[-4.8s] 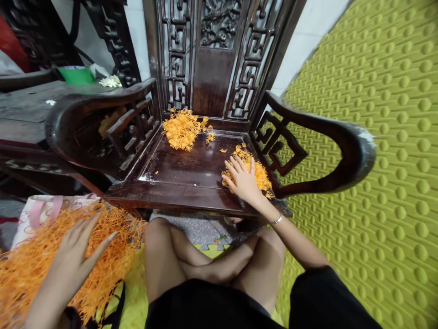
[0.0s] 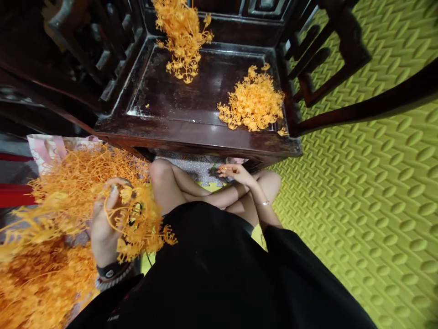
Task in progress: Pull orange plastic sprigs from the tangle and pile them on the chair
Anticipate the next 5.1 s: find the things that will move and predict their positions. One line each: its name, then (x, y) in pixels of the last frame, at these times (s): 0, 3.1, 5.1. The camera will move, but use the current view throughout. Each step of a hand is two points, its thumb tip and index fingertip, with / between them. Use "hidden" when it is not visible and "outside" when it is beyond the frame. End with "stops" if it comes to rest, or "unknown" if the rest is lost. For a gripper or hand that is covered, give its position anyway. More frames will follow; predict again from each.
leafy orange plastic sprig: (133, 221) hidden (212, 201)
left hand: (125, 184)/(135, 177) (166, 61)/(141, 34) (206, 190)/(195, 202)

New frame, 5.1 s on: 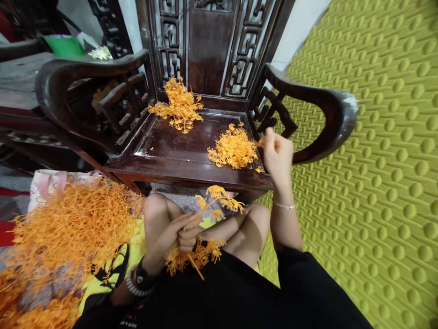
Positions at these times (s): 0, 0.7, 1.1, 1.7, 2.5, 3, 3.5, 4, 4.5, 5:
leafy orange plastic sprig: (201, 228) (211, 226) (218, 243) (205, 225) (219, 238) (223, 246) (208, 242) (197, 203) (187, 210) (183, 211)
left hand: (195, 217)/(185, 231) (212, 207)/(206, 221) (210, 233)/(199, 246) (211, 208)/(197, 216) (222, 229)/(206, 237) (230, 232)/(213, 244) (208, 219)/(196, 233) (190, 182)/(193, 188) (170, 177)/(172, 172) (166, 177)/(168, 175)
right hand: (269, 134)/(259, 148) (236, 174)/(221, 180) (353, 180)/(321, 202) (246, 153)/(234, 146) (299, 191)/(257, 205) (356, 194)/(288, 210) unknown

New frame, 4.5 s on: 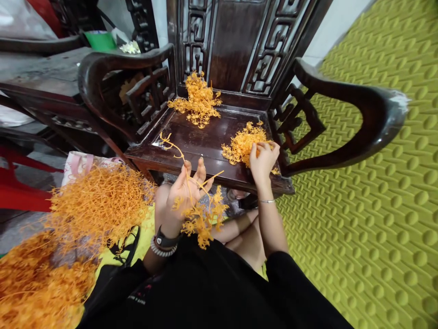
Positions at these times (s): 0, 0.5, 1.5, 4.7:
leafy orange plastic sprig: (198, 201) (194, 202) (230, 223) (164, 295)
left hand: (185, 168)/(188, 163) (181, 168)/(183, 165) (200, 217)/(195, 223) unknown
right hand: (254, 144)/(251, 148) (237, 162)/(232, 158) (235, 216)/(236, 222) unknown

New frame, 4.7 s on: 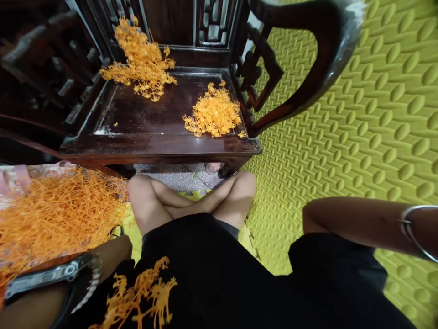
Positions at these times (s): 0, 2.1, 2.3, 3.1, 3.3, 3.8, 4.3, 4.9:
leafy orange plastic sprig: (140, 294) (140, 294) (140, 294) (181, 202) (191, 193) (192, 198) (191, 205) (199, 220)

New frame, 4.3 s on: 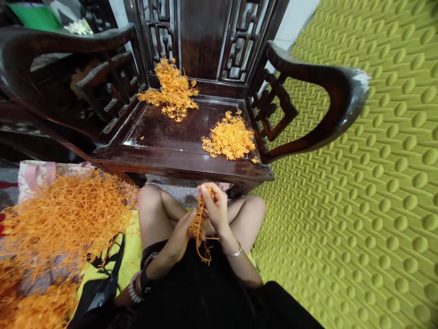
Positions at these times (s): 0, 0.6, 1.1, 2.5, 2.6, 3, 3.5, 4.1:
leafy orange plastic sprig: (201, 224) (210, 241) (177, 230) (202, 226) (203, 228) (199, 226) (191, 215) (184, 205)
left hand: (198, 209)/(203, 213) (212, 246)/(203, 267) (174, 228)/(174, 249) (207, 217)/(197, 237) (208, 222)/(196, 243) (200, 222)/(188, 244) unknown
right hand: (202, 186)/(199, 188) (280, 182)/(256, 211) unknown

